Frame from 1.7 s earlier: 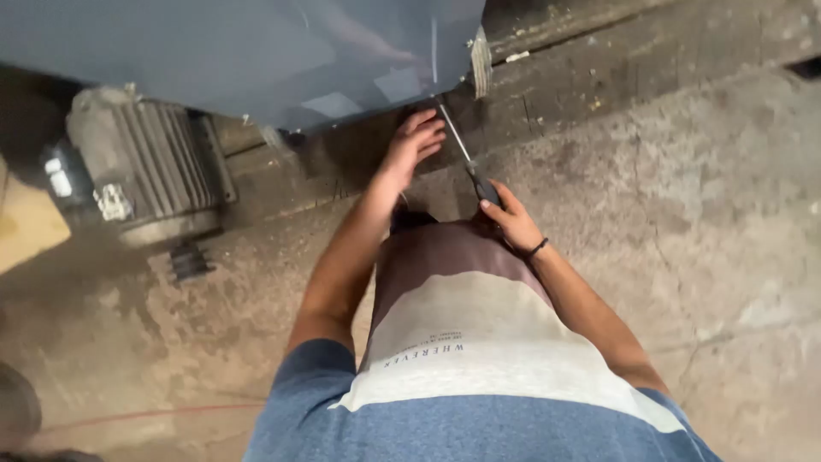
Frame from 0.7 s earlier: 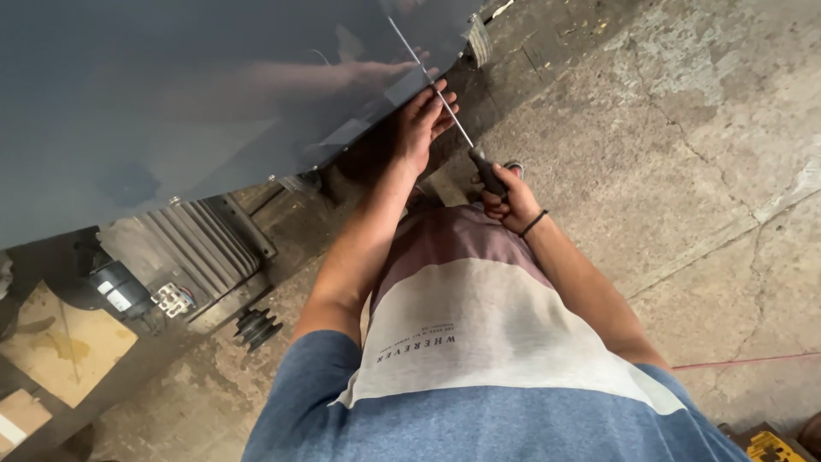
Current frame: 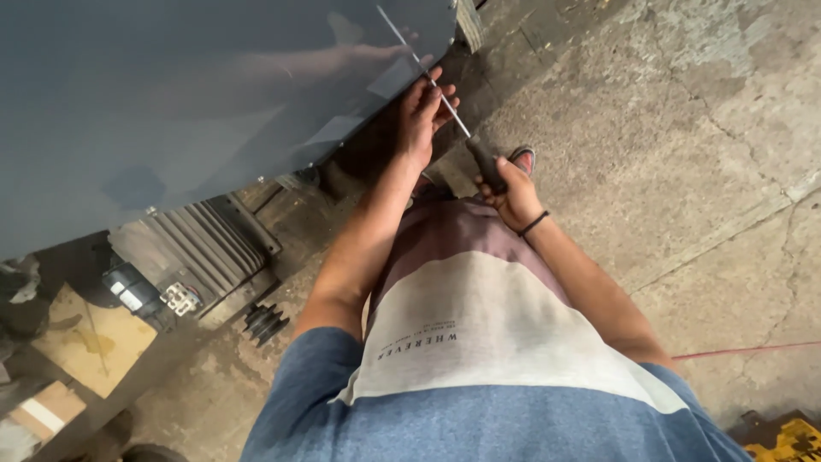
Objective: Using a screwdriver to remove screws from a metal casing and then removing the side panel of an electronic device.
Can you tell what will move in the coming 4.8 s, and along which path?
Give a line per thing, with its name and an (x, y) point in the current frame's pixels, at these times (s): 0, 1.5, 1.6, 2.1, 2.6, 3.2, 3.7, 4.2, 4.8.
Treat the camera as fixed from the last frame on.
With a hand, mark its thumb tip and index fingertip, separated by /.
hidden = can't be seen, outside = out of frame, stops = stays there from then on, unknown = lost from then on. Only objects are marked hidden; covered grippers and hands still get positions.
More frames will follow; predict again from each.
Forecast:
left hand: (438, 89)/(439, 70) (455, 100)/(456, 92) (456, 99)/(458, 91) (450, 95)/(454, 82) (443, 86)/(446, 75) (442, 83)/(447, 70) (442, 82)/(447, 67) (446, 81)/(451, 70) (444, 87)/(447, 74)
right hand: (501, 159)/(489, 163) (534, 153)/(474, 165) (519, 161)/(488, 149) (499, 174)/(507, 151) (507, 170)/(517, 148) (497, 178)/(488, 163) (503, 169)/(491, 167) (507, 161)/(503, 171) (487, 185)/(503, 156)

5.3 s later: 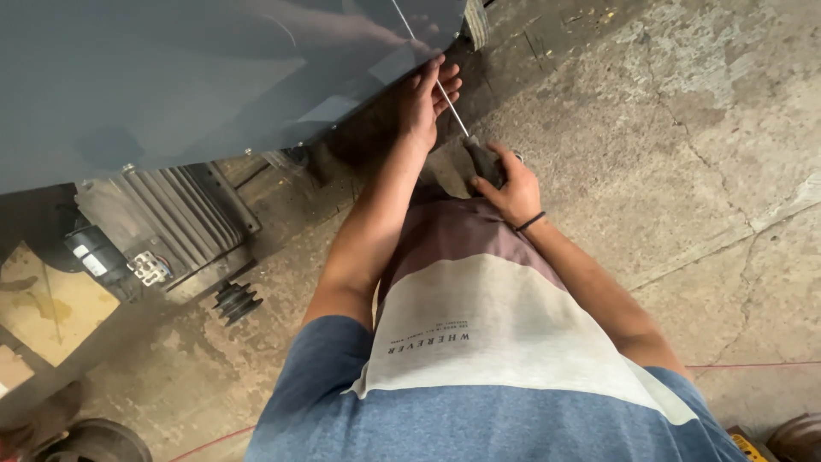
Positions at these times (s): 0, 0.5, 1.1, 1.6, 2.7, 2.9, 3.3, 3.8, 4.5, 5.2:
long screwdriver with dark grey handle: (470, 140) (486, 170) (398, 171) (378, 184) (377, 188) (382, 183) (382, 188) (379, 188) (375, 190) (383, 191)
left hand: (434, 63)/(444, 56) (419, 106)/(425, 94) (345, 124)/(358, 112) (336, 134)/(346, 116) (342, 131)/(351, 114) (353, 133)/(362, 128) (362, 137)/(375, 148) (355, 136)/(370, 148) (350, 136)/(363, 148) (350, 133)/(365, 148)
right hand: (475, 181)/(489, 144) (498, 200)/(497, 183) (407, 203)/(411, 183) (382, 215)/(384, 202) (379, 209)/(389, 199) (390, 208)/(399, 193) (381, 223)/(397, 201) (395, 224)/(400, 204) (391, 237)/(414, 223) (425, 212)/(399, 213)

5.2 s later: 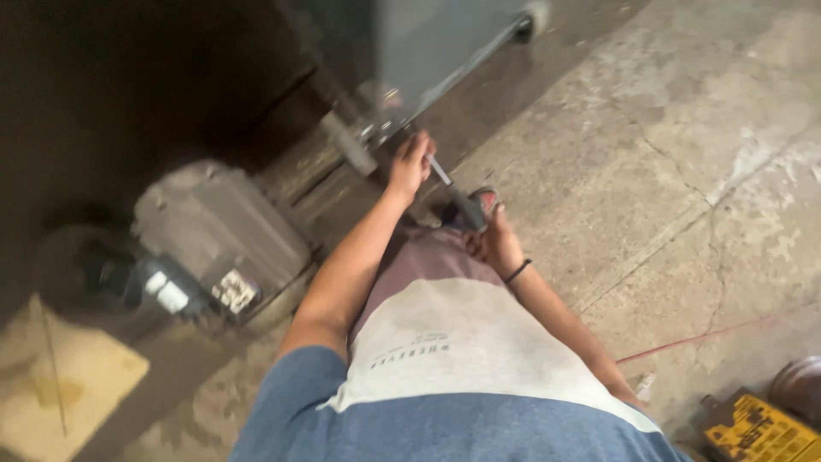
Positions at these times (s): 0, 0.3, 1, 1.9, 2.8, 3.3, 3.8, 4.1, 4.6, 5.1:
long screwdriver with dark grey handle: (453, 189) (448, 187) (455, 182) (464, 198) (563, 112) (563, 93) (566, 87) (553, 98) (560, 93) (554, 98)
left hand: (422, 135)/(434, 149) (420, 132)/(430, 148) (422, 129)/(435, 147) (422, 133)/(431, 136) (523, 52)/(530, 49) (524, 32)/(526, 29) (526, 29)/(528, 31) (525, 30)/(533, 44) (538, 55)/(547, 69) (537, 51)/(547, 67)
right hand: (496, 203)/(464, 212) (470, 213)/(467, 214) (474, 224)/(484, 201) (476, 244)/(479, 213) (562, 158)/(562, 144) (574, 135)/(572, 120) (583, 110)/(569, 119) (555, 130)/(549, 123) (604, 116)/(573, 125) (601, 121)/(566, 127)

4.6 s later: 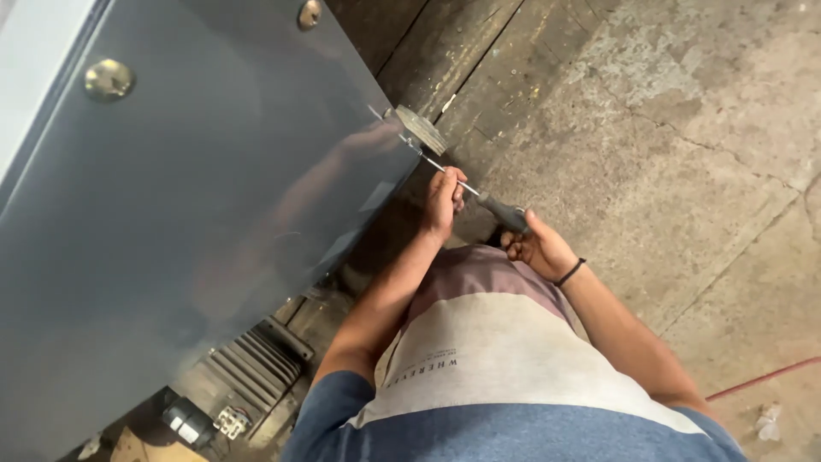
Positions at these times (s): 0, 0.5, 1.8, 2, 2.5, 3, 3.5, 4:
long screwdriver with dark grey handle: (481, 196) (475, 202) (480, 202) (480, 204) (487, 217) (478, 207) stops
left hand: (450, 170)/(464, 178) (446, 170)/(461, 178) (440, 166)/(460, 167) (439, 168)/(457, 170) (435, 164)/(451, 176) (445, 170)/(462, 184) (454, 176)/(465, 187) (420, 159)/(439, 155)
right hand: (527, 211)/(503, 220) (525, 215)/(501, 220) (502, 235)/(513, 212) (510, 233)/(517, 205) (508, 241)/(504, 219) (510, 235)/(502, 227) (532, 219)/(498, 229) (496, 241)/(511, 215)

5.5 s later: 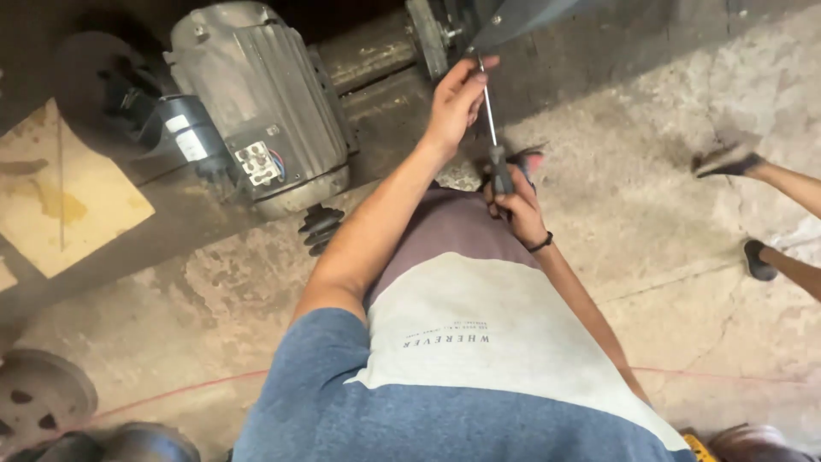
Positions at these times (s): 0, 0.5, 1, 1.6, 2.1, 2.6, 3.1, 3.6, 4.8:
small metal screw: (478, 54) (472, 53) (471, 55) (471, 58) (467, 61) (465, 61) (469, 60) (463, 61) hidden
left hand: (484, 77)/(496, 59) (481, 78)/(485, 50) (485, 90)/(500, 92) (490, 102)/(502, 124) (496, 114)/(502, 127) (490, 113)/(498, 129) (490, 104)/(502, 122) (480, 99)/(493, 109) (475, 54)/(492, 52)
right hand: (498, 197)/(488, 171) (496, 198)/(494, 172) (492, 172)/(489, 187) (500, 195)/(510, 174) (484, 203)/(515, 184) (467, 205)/(515, 188) (534, 211)/(482, 189) (474, 206)/(510, 184) (519, 197)/(535, 169)

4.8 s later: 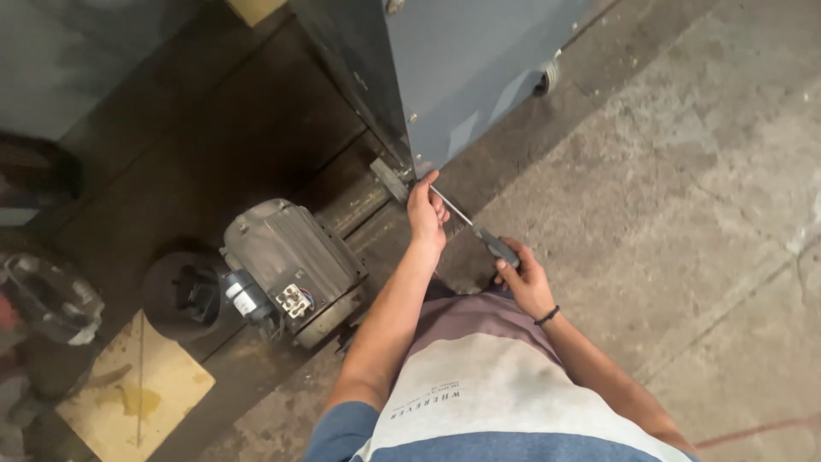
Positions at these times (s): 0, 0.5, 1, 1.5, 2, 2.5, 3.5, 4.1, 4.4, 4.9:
long screwdriver with dark grey handle: (477, 230) (585, 204) (498, 215) (479, 227) (475, 222) (488, 214) (468, 228) stops
small metal screw: (394, 5) (408, 60) (422, 110) (434, 156) (433, 152) (452, 146) (422, 162) (409, 161) (408, 161) hidden
left hand: (426, 179)/(438, 174) (452, 214)/(457, 198) (435, 176)/(444, 167) (426, 176)/(429, 153) (412, 171)/(415, 159) (280, 152)/(278, 171) (419, 216)/(436, 201) (445, 202)/(445, 203) (456, 198)/(446, 204) (450, 208)/(437, 190)
right hand: (501, 263)/(504, 238) (595, 237)/(582, 214) (523, 251)/(509, 225) (498, 266)/(485, 239) (502, 250)/(473, 240) (503, 244)/(490, 233) (473, 260)/(484, 239) (478, 272)/(479, 253) (496, 279)/(495, 247) (478, 271)/(488, 233)

